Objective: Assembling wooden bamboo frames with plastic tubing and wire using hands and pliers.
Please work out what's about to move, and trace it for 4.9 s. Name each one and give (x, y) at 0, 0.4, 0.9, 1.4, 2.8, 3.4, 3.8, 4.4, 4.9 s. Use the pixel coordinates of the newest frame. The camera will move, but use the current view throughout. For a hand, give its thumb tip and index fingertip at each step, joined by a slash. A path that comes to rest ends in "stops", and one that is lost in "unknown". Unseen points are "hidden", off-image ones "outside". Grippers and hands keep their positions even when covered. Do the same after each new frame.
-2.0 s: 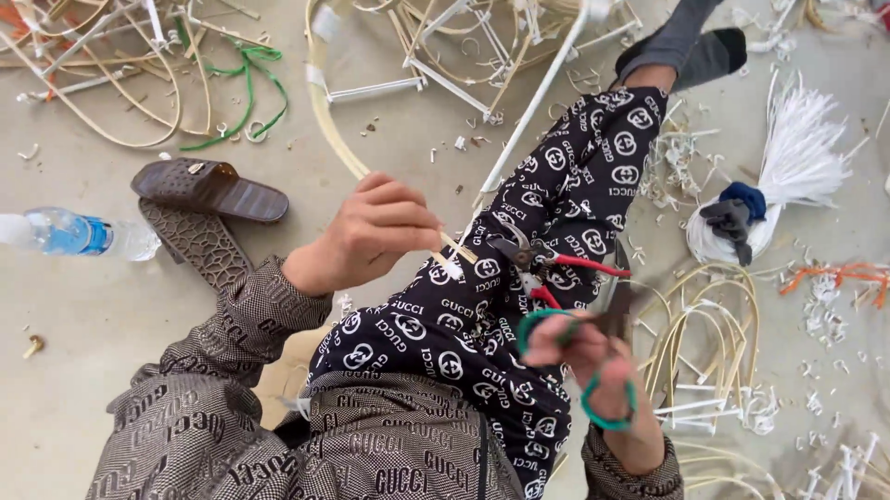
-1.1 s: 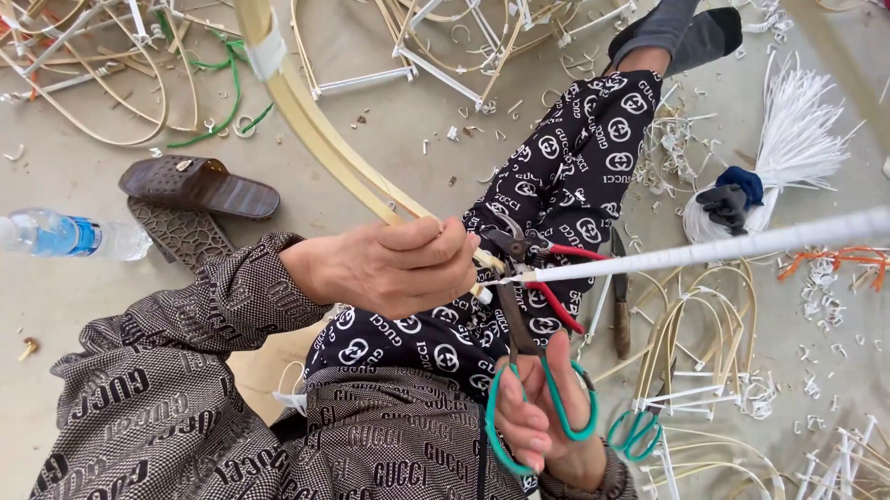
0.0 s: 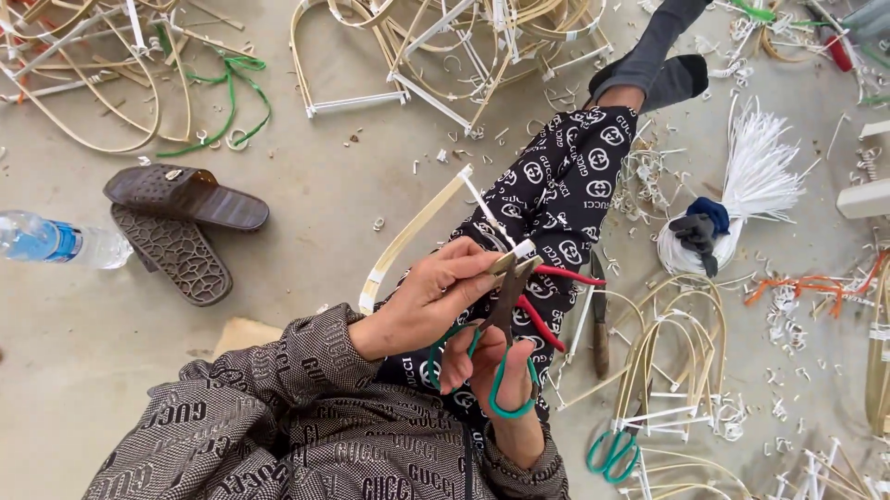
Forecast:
curved bamboo frame with white tape: (373, 285) (384, 291) (383, 293) (379, 300) (340, 261) (347, 237) (307, 191) (379, 270) (386, 289)
green-handled scissors: (492, 331) (518, 337) (500, 337) (515, 341) (531, 346) (528, 366) (547, 399) (506, 353) (516, 357)
white plastic-wrapped rod: (487, 211) (493, 209) (516, 195) (483, 182) (486, 168) (520, 158) (508, 151) (546, 207) (555, 245)
left hand: (488, 282)/(508, 260) (514, 300)/(534, 271) (493, 284)/(514, 262) (513, 307)/(538, 278) (490, 296)/(522, 273) (488, 301)/(518, 281) (452, 282)/(493, 272) (490, 300)/(518, 277) (503, 314)/(523, 287)
right hand: (533, 345)/(457, 348) (555, 358)/(492, 362) (539, 359)/(464, 362) (560, 349)/(490, 369) (567, 361)/(500, 366) (574, 372)/(503, 396) (571, 420)/(557, 395) (554, 378)/(460, 376) (561, 385)/(473, 379)

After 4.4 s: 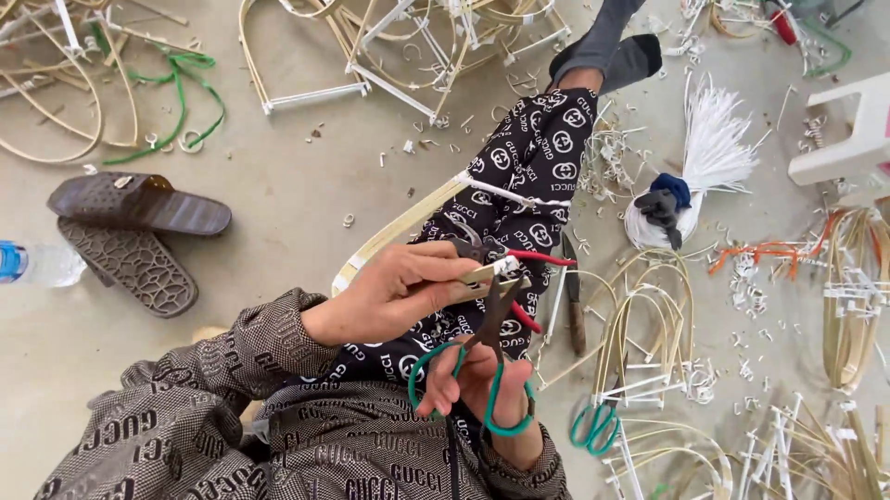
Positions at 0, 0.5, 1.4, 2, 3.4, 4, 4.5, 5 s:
curved bamboo frame with white tape: (350, 268) (358, 287) (342, 266) (363, 293) (369, 110) (318, 122) (246, 67) (226, 57)
green-handled scissors: (484, 343) (494, 346) (488, 337) (507, 331) (541, 319) (497, 330) (542, 364) (513, 372)
white plastic-wrapped rod: (515, 196) (525, 233) (492, 167) (511, 201) (528, 173) (533, 174) (551, 77) (648, 118)
left hand: (464, 291)/(491, 267) (478, 304)/(496, 277) (472, 272)/(482, 249) (488, 286)/(497, 266) (425, 321)/(463, 313) (411, 325)/(452, 314) (452, 260)/(483, 244) (457, 263)/(488, 246)
right hand: (532, 364)/(440, 370) (539, 371)/(453, 372) (538, 355)/(451, 362) (580, 336)/(513, 348) (521, 304)/(536, 300) (471, 343)/(478, 332) (552, 369)/(504, 347) (554, 355)/(491, 412)

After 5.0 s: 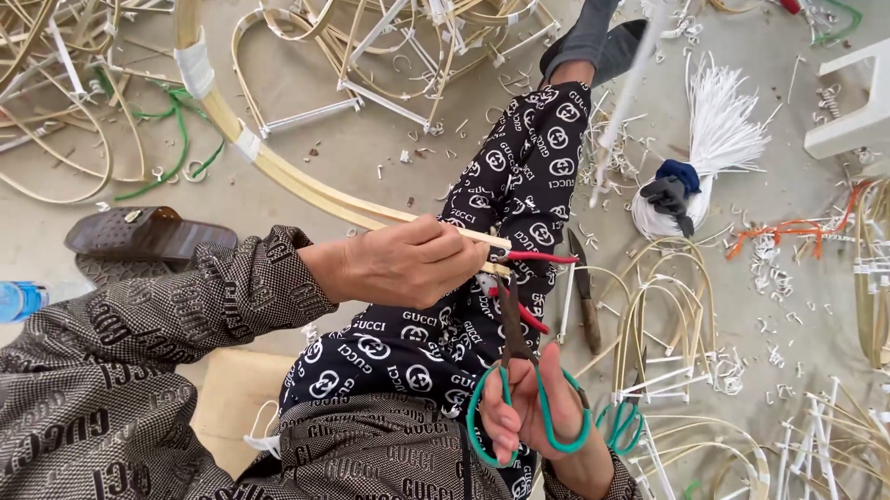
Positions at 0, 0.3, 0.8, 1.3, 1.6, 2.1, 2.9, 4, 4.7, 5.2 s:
curved bamboo frame with white tape: (199, 76) (203, 86) (199, 134) (210, 129) (263, 156) (219, 133) (378, 273) (392, 341) (314, 255) (443, 185)
green-handled scissors: (520, 364) (531, 360) (555, 330) (510, 343) (503, 313) (542, 324) (579, 295) (462, 326) (588, 310) (532, 330)
white plastic-wrapped rod: (629, 90) (686, 112) (466, 71) (607, 94) (619, 121) (540, 108) (517, 219) (482, 229) (407, 106) (440, 111)
left hand: (450, 259)/(479, 239) (452, 253)/(483, 233) (443, 255)/(461, 231) (460, 258)/(481, 234) (465, 254)/(476, 235) (446, 255)/(468, 232) (487, 299)/(497, 280) (388, 224)/(390, 240) (342, 162)/(346, 157) (423, 199)/(429, 192)
right hand: (561, 344)/(501, 407) (562, 332)/(514, 391) (617, 318)/(538, 326) (549, 326)/(485, 363) (533, 301)/(481, 319) (582, 323)/(499, 322) (508, 312)/(533, 282) (446, 351)/(453, 328) (549, 316)/(554, 301) (559, 346)/(487, 324)

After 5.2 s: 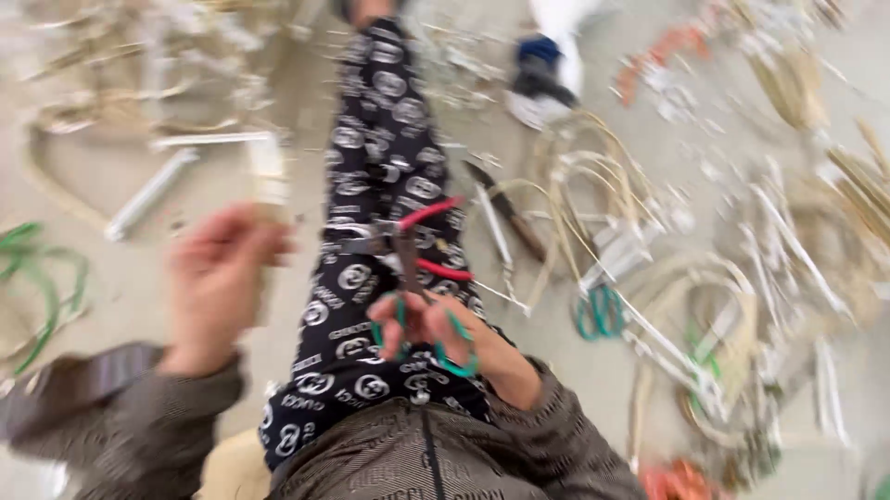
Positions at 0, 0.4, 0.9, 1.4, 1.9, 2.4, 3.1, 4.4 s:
curved bamboo frame with white tape: (267, 208) (246, 233) (246, 333) (210, 339) (234, 348) (227, 357) (235, 370) (189, 378)
green-handled scissors: (414, 306) (385, 322) (383, 303) (403, 291) (374, 313) (403, 300) (381, 318) (370, 329)
white plastic-wrapped rod: (209, 139) (320, 188) (329, 186) (331, 167) (327, 191) (315, 186) (321, 212) (301, 216)
left hand: (254, 234)/(256, 223) (310, 266)/(319, 241) (333, 260)/(341, 236) (317, 259)/(318, 235) (323, 271)/(327, 246) (337, 279)/(340, 260) (331, 289)/(334, 272) (300, 301)/(304, 282)
right hand: (437, 312)/(378, 319) (420, 314)/(366, 359) (428, 304)/(371, 334) (428, 305)/(401, 323) (414, 320)/(359, 352) (438, 296)/(408, 330) (424, 317)/(375, 361) (411, 320)/(359, 370)

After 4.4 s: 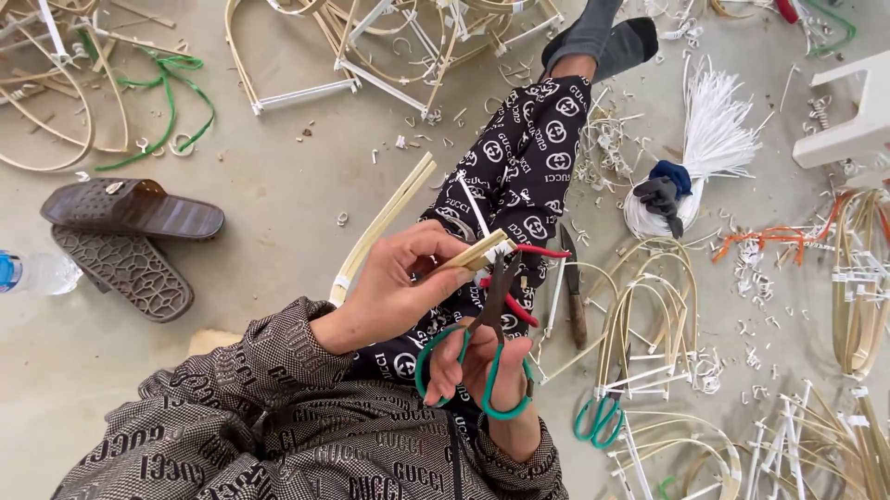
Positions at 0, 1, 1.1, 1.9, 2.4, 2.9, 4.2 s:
curved bamboo frame with white tape: (342, 283) (336, 274) (317, 256) (363, 207) (264, 371) (288, 394) (330, 272)
green-handled scissors: (485, 331) (543, 267) (526, 274) (605, 186) (540, 276) (503, 313) (447, 345)
white plastic-wrapped rod: (474, 206) hidden hidden (353, 21) (145, 70) stops
left hand: (461, 276)/(474, 263) (454, 292)/(471, 278) (452, 287)/(469, 272) (371, 177)/(361, 127) (410, 151)/(429, 129) (475, 252)/(493, 242) (321, 118)/(330, 93)
right hand: (533, 345)/(450, 358) (500, 297)/(515, 264) (486, 294)/(509, 271) (600, 270)/(583, 168) (594, 294)/(506, 277) (529, 328)/(465, 321) (439, 357)/(449, 322)

